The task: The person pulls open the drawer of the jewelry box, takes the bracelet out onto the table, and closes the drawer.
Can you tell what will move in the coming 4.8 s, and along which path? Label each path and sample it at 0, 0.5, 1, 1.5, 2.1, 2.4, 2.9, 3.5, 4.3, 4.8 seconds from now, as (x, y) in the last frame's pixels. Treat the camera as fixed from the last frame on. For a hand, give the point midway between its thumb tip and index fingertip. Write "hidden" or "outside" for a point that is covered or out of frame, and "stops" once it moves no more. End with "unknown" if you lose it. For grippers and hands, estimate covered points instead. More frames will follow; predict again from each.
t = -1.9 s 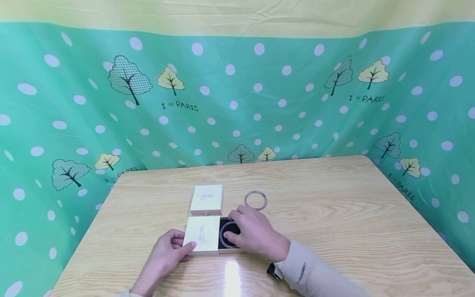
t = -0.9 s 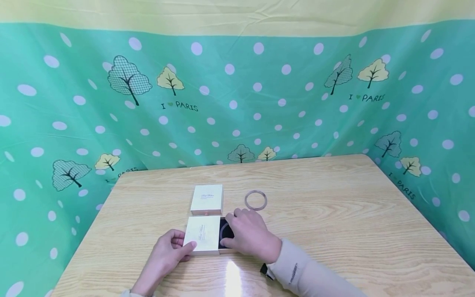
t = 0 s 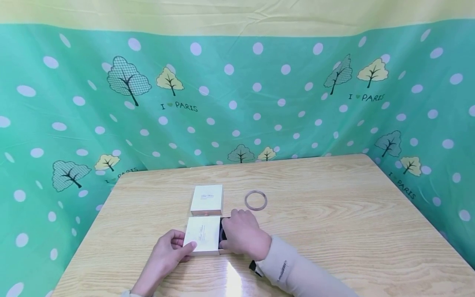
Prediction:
pale purple bangle bracelet: (232, 234) (231, 234) (231, 233) (231, 232) (233, 230) (234, 229) (238, 228) (244, 227) (250, 227) (253, 227)
right hand: (222, 241) (224, 241) (223, 240) (223, 238) (222, 233) (225, 234) (231, 234) (236, 231) (242, 232) (247, 235)

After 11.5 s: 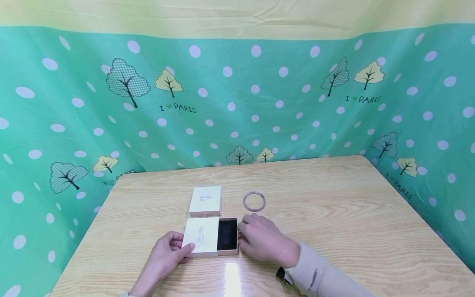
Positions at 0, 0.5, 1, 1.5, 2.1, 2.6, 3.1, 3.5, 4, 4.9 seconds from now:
right hand: (239, 241) (237, 243) (234, 244) (233, 245) (231, 247) (231, 247) (229, 248) (229, 249) (228, 250) (226, 252)

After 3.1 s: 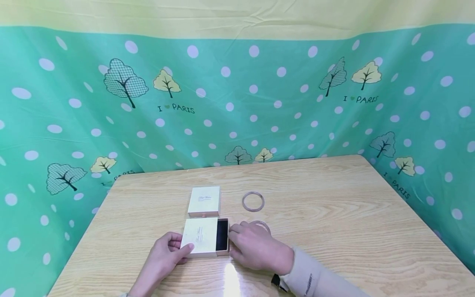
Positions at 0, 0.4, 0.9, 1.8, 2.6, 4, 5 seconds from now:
right hand: (228, 248) (228, 249) (227, 250) (225, 252) (220, 254) (221, 261) (219, 263)

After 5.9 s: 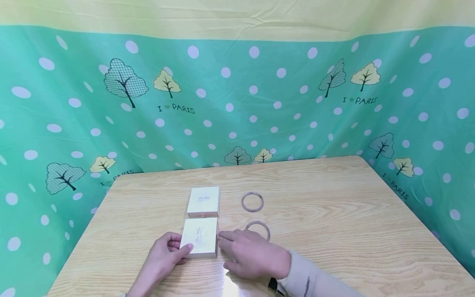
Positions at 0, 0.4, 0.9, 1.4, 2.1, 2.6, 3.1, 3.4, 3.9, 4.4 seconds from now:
right hand: (218, 258) (214, 244) (207, 237) (209, 245) (208, 244) (208, 244) (209, 243) (209, 243) (211, 244) (210, 248)

